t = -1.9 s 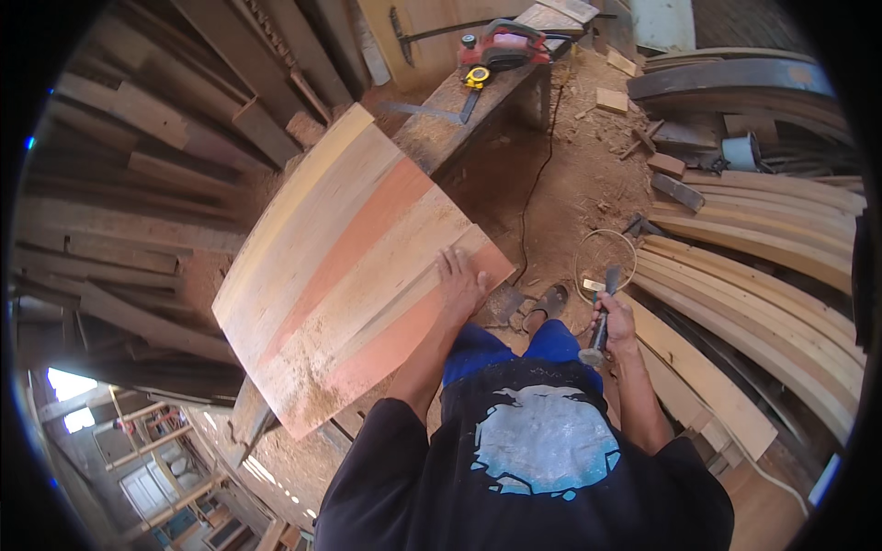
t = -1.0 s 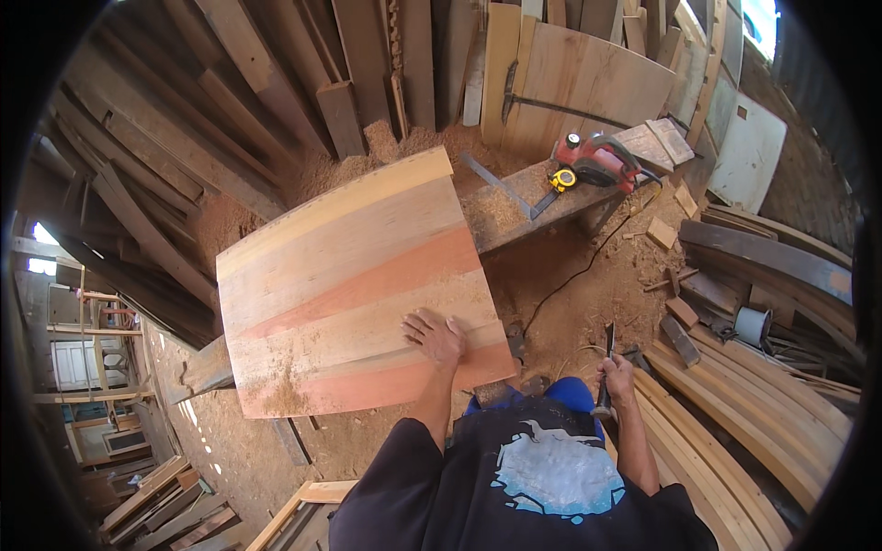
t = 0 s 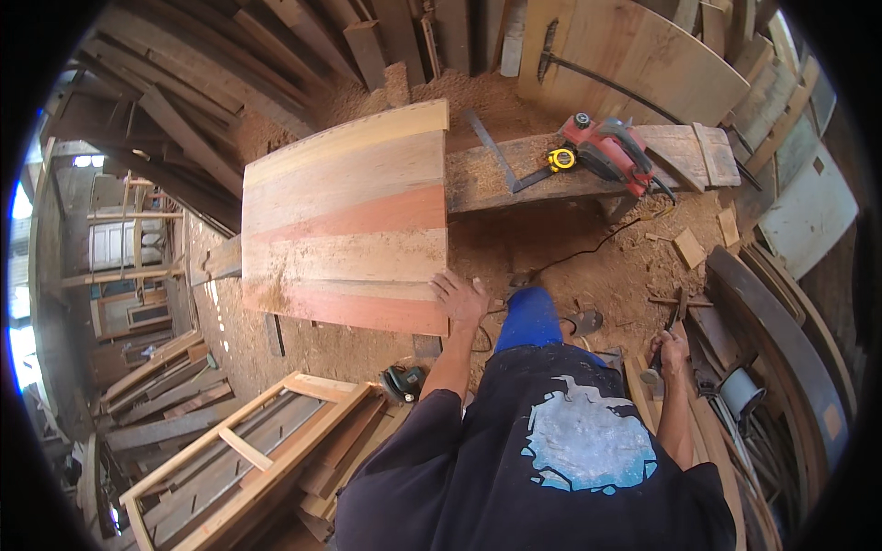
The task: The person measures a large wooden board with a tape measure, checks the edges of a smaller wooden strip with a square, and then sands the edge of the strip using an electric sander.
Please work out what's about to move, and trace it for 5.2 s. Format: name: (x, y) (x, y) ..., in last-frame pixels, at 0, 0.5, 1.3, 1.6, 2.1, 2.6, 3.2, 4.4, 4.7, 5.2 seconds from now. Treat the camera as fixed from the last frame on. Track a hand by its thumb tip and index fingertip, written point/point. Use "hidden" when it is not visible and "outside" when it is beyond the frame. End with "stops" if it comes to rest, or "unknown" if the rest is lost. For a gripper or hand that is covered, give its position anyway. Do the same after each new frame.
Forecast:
claw hammer: (667, 342) (665, 327) (678, 377) (722, 408) (745, 429) (748, 431) (743, 422) hidden hidden hidden
left hand: (474, 280)/(441, 271) (470, 278)/(444, 265) (497, 252)/(484, 243) (611, 257)/(607, 259) (616, 286)/(606, 286) (635, 284)/(623, 282) (651, 287)/(637, 285) (552, 315)/(552, 317) (507, 320)/(510, 322) (495, 309)/(504, 306)
right hand: (662, 331)/(659, 337) (659, 314)/(656, 320) (685, 368)/(683, 366) (725, 410)/(725, 408) (740, 434)/(738, 435) (746, 433)/(741, 437) (753, 423)/(748, 427) (699, 270)/(696, 275) (634, 252)/(633, 254) (605, 214)/(608, 216)

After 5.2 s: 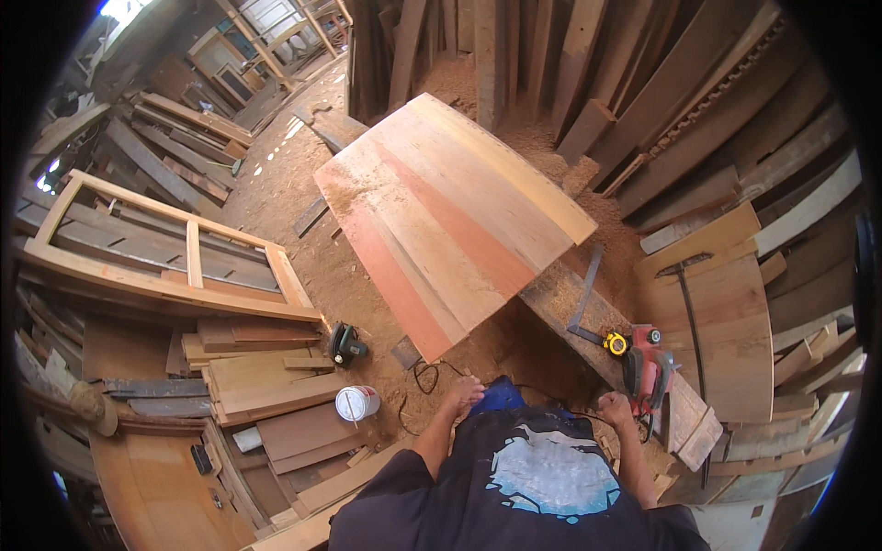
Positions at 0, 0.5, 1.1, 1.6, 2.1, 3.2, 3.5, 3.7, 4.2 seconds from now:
large striped wooden panel: (444, 214) (444, 214) (444, 214) (444, 214) (444, 214) (443, 227) (438, 231) stops
left hand: (473, 377)/(479, 382) (406, 328)/(380, 328) (401, 314)/(409, 318) (383, 303)/(398, 304) (394, 315)/(411, 317) (373, 324)/(390, 327) (368, 324)/(383, 330) (372, 324)/(386, 332) (376, 332)/(377, 343)
right hand: (602, 398)/(602, 401) (579, 290)/(582, 286) (591, 251)/(609, 246) (607, 237)/(603, 240) (608, 244)/(604, 245) (600, 263)/(593, 266) (594, 273)/(589, 276) (594, 277)/(590, 280) (583, 273)/(592, 280)

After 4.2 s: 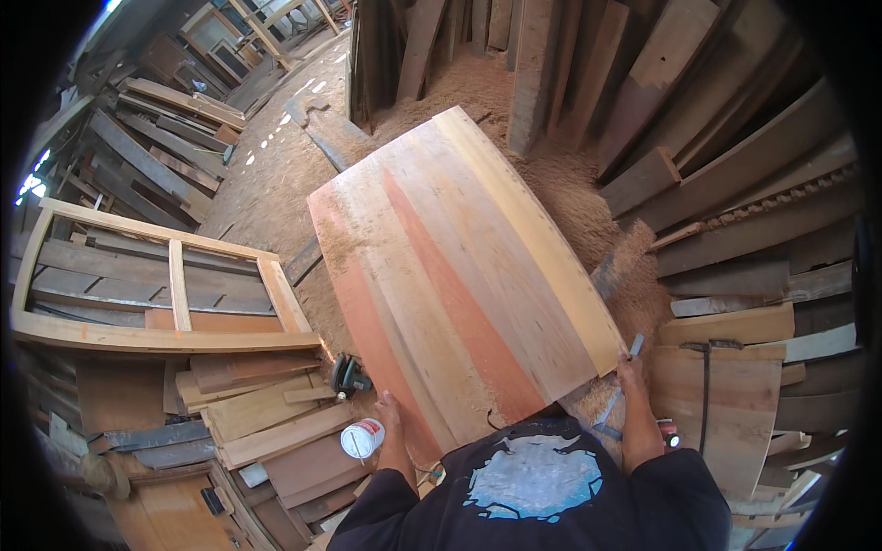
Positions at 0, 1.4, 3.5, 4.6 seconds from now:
large striped wooden panel: (458, 275) (459, 272) (509, 206) (565, 190)
left hand: (386, 393)/(385, 400) (392, 387)/(405, 390) (635, 519)/(596, 470) (683, 448)/(703, 472)
right hand: (616, 354)/(622, 358) (586, 361)/(612, 349) (587, 361)/(588, 355) (652, 362)/(655, 357)

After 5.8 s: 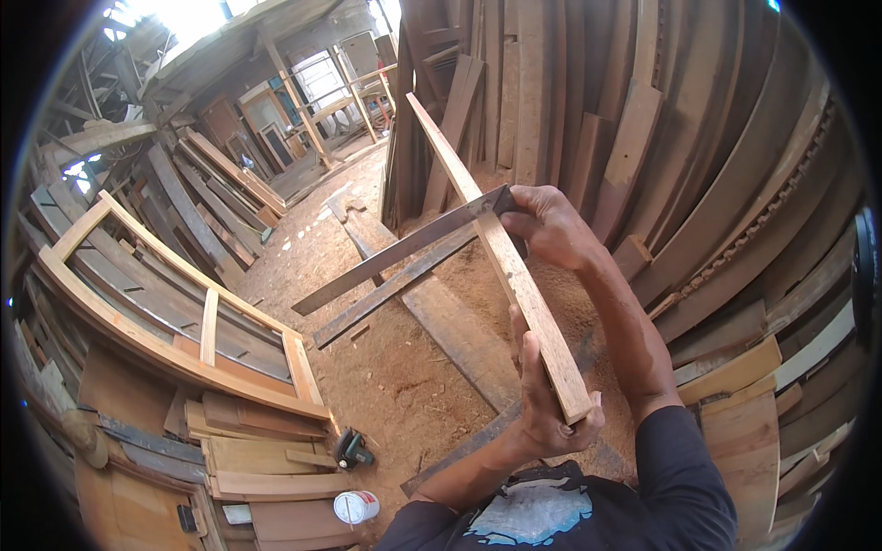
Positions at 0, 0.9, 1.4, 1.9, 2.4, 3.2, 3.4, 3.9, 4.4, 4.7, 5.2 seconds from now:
large striped wooden panel: (499, 255) (498, 252) (503, 252) (491, 295) (473, 318) (468, 306) (457, 311) (426, 328) (464, 360) (470, 361) (460, 363)
metal try square: (427, 237) (408, 161) (571, 185) (607, 415) (591, 440) (592, 437) stops
left hand: (586, 395)/(516, 340) (610, 400)/(541, 350) (589, 394)/(541, 358) (581, 394)/(526, 335) (538, 408)/(460, 349) (534, 402)/(475, 348) (501, 414)/(406, 361) (300, 473)/(317, 430) (385, 486)/(382, 482) (401, 484)/(399, 476) (412, 485)/(400, 477)
right hand: (503, 220)/(495, 215) (469, 157)/(466, 148) (593, 235)/(587, 234) (583, 438)/(586, 435) (569, 473)/(573, 471) (569, 464)/(573, 462) (573, 447)/(577, 451) (556, 427)/(538, 433) (595, 420)/(587, 424) (601, 416)/(594, 419) (562, 450)/(557, 454)

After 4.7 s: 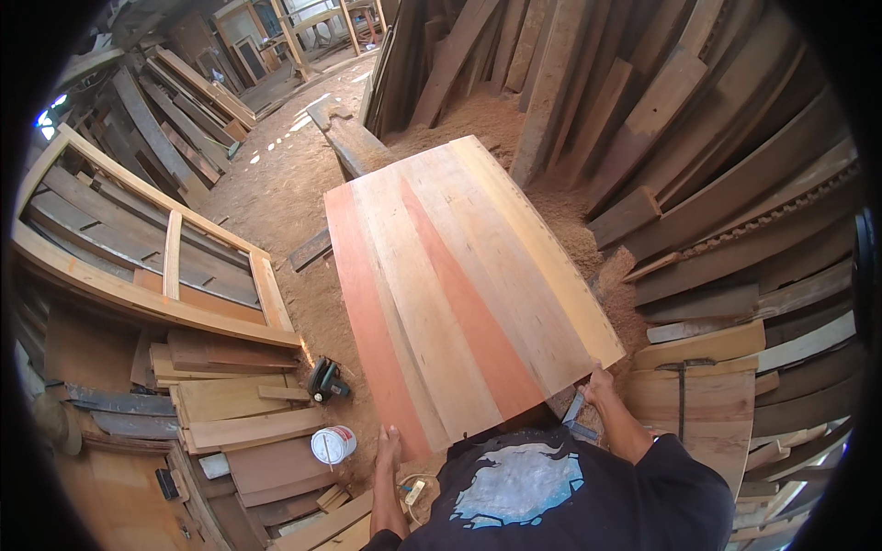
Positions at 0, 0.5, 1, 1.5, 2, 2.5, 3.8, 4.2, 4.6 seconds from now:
large striped wooden panel: (462, 289) (451, 291) (441, 301) stops
yellow tape measure: hidden (622, 443) (622, 443) (625, 443) (610, 433) (618, 428) (599, 408) (566, 413) (552, 371)
left hand: (394, 427)/(389, 418) (406, 429)/(392, 420) (487, 424)/(464, 396) (510, 419)/(492, 387) (527, 419)/(515, 392) (504, 430)/(489, 405) (576, 402)/(579, 406) (531, 415)/(530, 418) (344, 423)/(347, 423)
right hand: (596, 361)/(587, 363) (557, 392)/(550, 396) (662, 415)/(661, 421) (628, 447)/(639, 435) (605, 442)/(615, 421) (618, 421)/(612, 420) (586, 412)/(587, 406) (563, 418)/(558, 403) (557, 380)/(550, 369)

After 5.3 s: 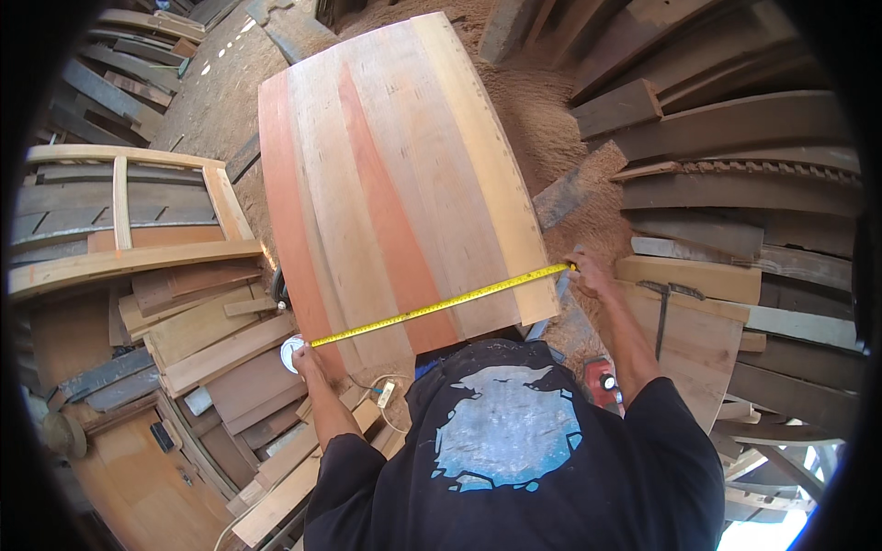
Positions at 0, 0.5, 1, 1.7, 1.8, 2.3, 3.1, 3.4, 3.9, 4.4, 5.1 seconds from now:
large striped wooden panel: (400, 193) (400, 193) (400, 193) (404, 188) (405, 187) (399, 184) (401, 185) (398, 182) (412, 180) (395, 189) (350, 171)
yellow tape measure: (573, 266) (573, 267) (541, 302) (559, 326) (561, 340) (556, 340) (563, 350) stops
left hand: (305, 341)/(306, 343) (308, 346)/(307, 347) (307, 348)/(304, 348) (316, 333)/(315, 335) (315, 331)/(316, 334) (307, 329)/(317, 339) (321, 328)/(323, 333) (316, 324)/(326, 326) (317, 321)/(328, 325) (305, 332)/(314, 333) (213, 402)/(225, 334)
right hand: (571, 275)/(570, 258) (568, 278)/(565, 261) (544, 308)/(535, 297) (557, 330)/(559, 316) (561, 337)/(566, 319) (559, 342)/(575, 324) (543, 290)/(549, 281) (542, 289)/(550, 280) (554, 291)/(566, 283) (539, 290)/(549, 279) (512, 288)/(514, 296)

